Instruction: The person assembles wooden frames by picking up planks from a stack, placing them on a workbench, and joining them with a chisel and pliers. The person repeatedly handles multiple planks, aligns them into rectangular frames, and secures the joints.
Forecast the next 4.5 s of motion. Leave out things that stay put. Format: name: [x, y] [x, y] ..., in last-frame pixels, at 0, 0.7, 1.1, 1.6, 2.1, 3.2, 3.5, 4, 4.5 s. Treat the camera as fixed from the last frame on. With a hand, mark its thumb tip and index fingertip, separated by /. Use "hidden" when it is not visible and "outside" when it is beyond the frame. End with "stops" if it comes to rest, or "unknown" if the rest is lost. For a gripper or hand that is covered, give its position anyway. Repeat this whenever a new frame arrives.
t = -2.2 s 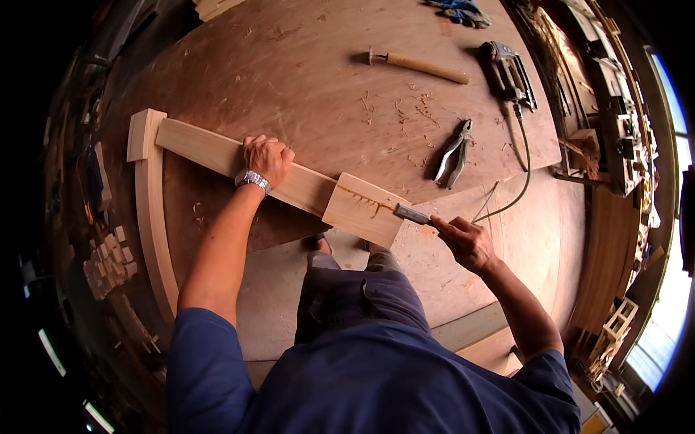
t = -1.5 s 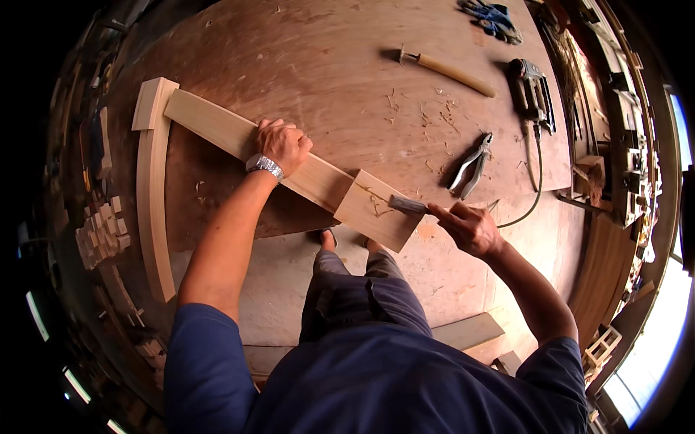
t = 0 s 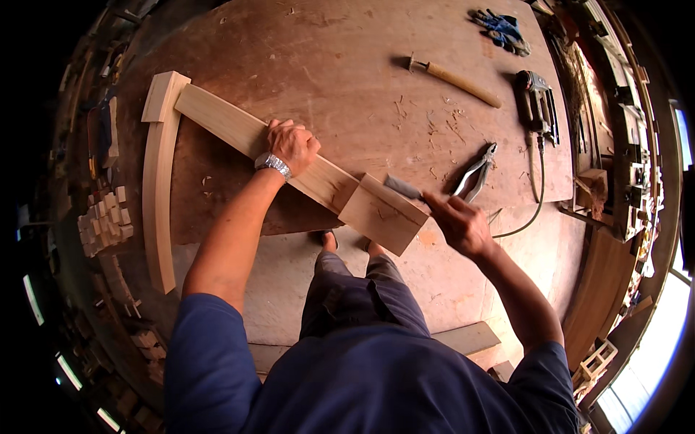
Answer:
wooden beam with end block: [298, 166] [298, 167] [298, 165] [294, 163] [295, 157] [279, 140] stops
second wooden beam with end block: [156, 184] [156, 184] [156, 184] [156, 184] [156, 184] [157, 162] [149, 169] [146, 163] [142, 166]
chisel: [424, 197] [431, 228] [424, 223] [444, 227] [457, 220] [240, 190] [178, 151] [166, 131] [169, 117]
left hand: [313, 139]/[303, 147] [313, 139]/[303, 147] [313, 139]/[303, 147] [316, 137]/[305, 143] [341, 175]/[330, 151] [178, 186]/[150, 168] stops
right hand: [433, 215]/[425, 194] [438, 245]/[431, 225] [433, 238]/[425, 218] [447, 244]/[450, 227] [457, 237]/[457, 226] [242, 210]/[246, 197] [180, 170]/[180, 150] [165, 145]/[162, 130] [165, 138]/[164, 117]

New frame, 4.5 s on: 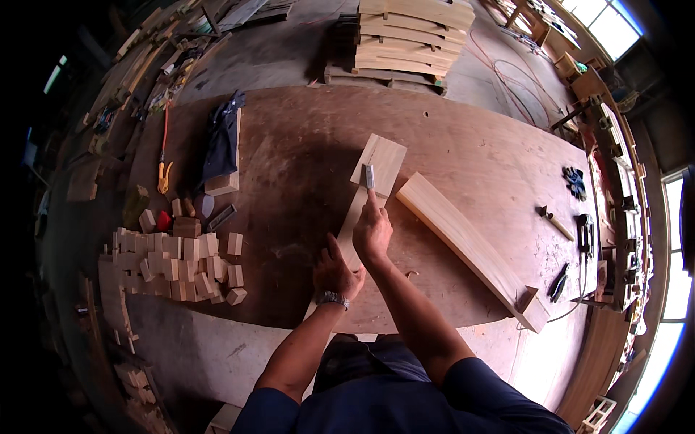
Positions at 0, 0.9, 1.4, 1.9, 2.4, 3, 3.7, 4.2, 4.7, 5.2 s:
wooden beam with end block: [478, 253] [478, 253] [478, 253] [478, 253] [478, 253] [478, 253] [482, 272] [502, 245] [503, 253] [509, 259]
second wooden beam with end block: [352, 238] [350, 240] [351, 240] [355, 239] [346, 249] [345, 247] [445, 262] stops
chisel: [370, 190] [366, 181] [373, 166] [403, 140] [468, 292] [541, 291] [540, 250] stops
pliers: [558, 282] [558, 282] [558, 282] [558, 282] [558, 282] [558, 282] [557, 279] [562, 335] [532, 349] [517, 348]
left hand: [358, 269]/[328, 234] [360, 267]/[330, 233] [360, 266]/[329, 233] [361, 266]/[332, 233] [358, 263]/[326, 230] [334, 262]/[314, 232] [492, 293]/[512, 276] [509, 276]/[521, 249] [501, 272]/[515, 258] [499, 279]/[524, 261]
right hand: [365, 213]/[372, 189] [352, 196]/[367, 178] [359, 183]/[374, 165] [387, 153]/[399, 139] [459, 311]/[474, 290] [537, 299]/[541, 292] [543, 291]/[553, 291] [552, 348]/[547, 337] [523, 358]/[515, 354] [508, 359]/[504, 358]

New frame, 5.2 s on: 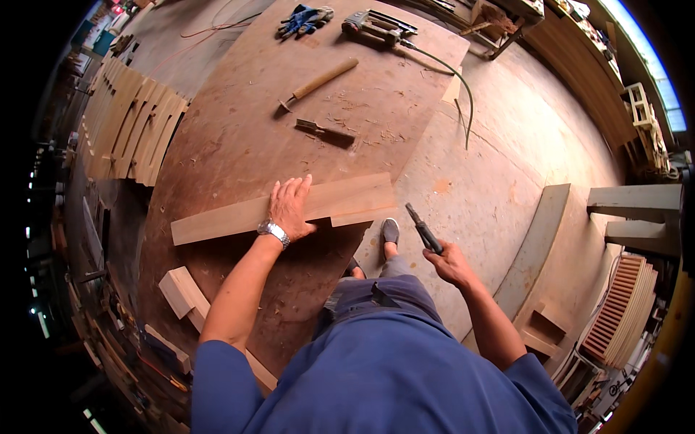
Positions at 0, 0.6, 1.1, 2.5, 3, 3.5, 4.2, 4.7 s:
wooden beam with end block: [285, 210] [286, 210] [294, 202] stops
pliers: [425, 231] [423, 227] [416, 222] [421, 203] [419, 209] [410, 233] [413, 205] [418, 194]
left hand: [311, 221]/[308, 179] [309, 226]/[313, 183] [370, 203]/[375, 190] [350, 225]/[341, 166] stops
right hand: [425, 253]/[427, 249] [426, 246]/[427, 241] [427, 243]/[430, 222] [437, 215]/[442, 214] [436, 224]/[436, 222] [415, 242]/[409, 258] [421, 227]/[420, 222] [431, 212]/[436, 214]

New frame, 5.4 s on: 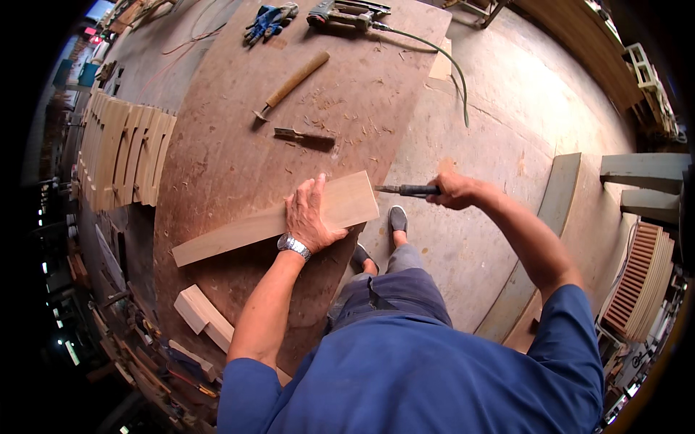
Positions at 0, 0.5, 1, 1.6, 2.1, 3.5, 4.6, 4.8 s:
wooden beam with end block: [276, 221] [275, 220] [274, 221] [276, 220] [275, 221] [266, 213] [299, 216] [302, 216]
pliers: [408, 190] [408, 184] [394, 224] [407, 189] [405, 180] [389, 220] [376, 238] [370, 235]
left hand: [342, 230]/[323, 174] [341, 229]/[324, 174] [343, 229]/[324, 174] [342, 229]/[324, 174] [342, 230]/[323, 174] [339, 226]/[326, 172] [304, 235]/[281, 201] [305, 231]/[288, 212]
right hand: [430, 200]/[434, 197] [432, 192]/[433, 188] [398, 232]/[387, 248] [420, 208]/[426, 205] [425, 191]/[430, 187] [397, 221]/[382, 243] [383, 259]/[382, 260] [372, 254]/[370, 258]

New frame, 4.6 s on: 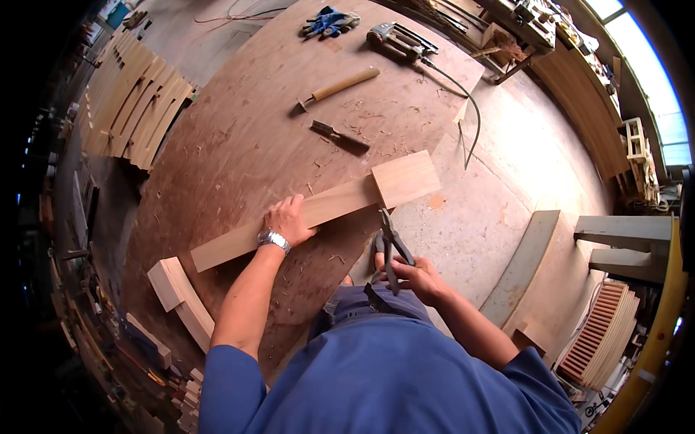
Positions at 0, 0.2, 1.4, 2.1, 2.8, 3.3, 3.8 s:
pliers: [390, 243] [384, 240] [386, 227] [386, 232] [360, 222] [384, 228] [417, 239]
left hand: [316, 230]/[301, 192] [317, 226]/[305, 203] stops
right hand: [395, 262]/[390, 266] [384, 257]/[379, 262] [384, 232]/[373, 247] [380, 244]/[368, 254] [354, 213]/[337, 220] [377, 229]/[368, 246] [418, 252]/[419, 261]

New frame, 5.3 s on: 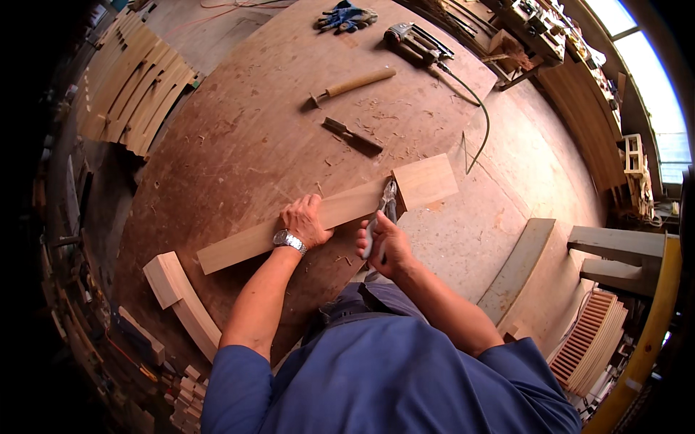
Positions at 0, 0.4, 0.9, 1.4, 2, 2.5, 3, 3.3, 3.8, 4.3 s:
wooden beam with end block: [327, 213] [328, 213] [300, 196] [244, 180] [238, 182] [234, 252] [201, 289] stops
second wooden beam with end block: [199, 324] [199, 324] [199, 324] [199, 324] [199, 324] [199, 324] [199, 324] [213, 337] [215, 347] [268, 322]
pliers: [384, 210] [422, 239] [450, 292] [446, 291] [436, 267] [433, 255] [431, 246] [425, 263] [422, 306] [426, 284]
left hand: [327, 224]/[317, 205] [327, 225]/[319, 206] [332, 195]/[307, 177] [282, 211]/[242, 193] [302, 251]/[258, 231] [300, 315]/[267, 302] [277, 323]/[243, 321] [222, 328]/[193, 337] [219, 348]/[201, 347] [275, 340]/[249, 317]
right hand: [381, 211]/[364, 225] [429, 252]/[432, 267] [446, 301]/[447, 307] [445, 304]/[448, 308] [418, 270]/[421, 271] [425, 263]/[427, 263] [440, 261]/[446, 265] [436, 282]/[441, 285] [422, 317]/[429, 318] [424, 294]/[426, 299]

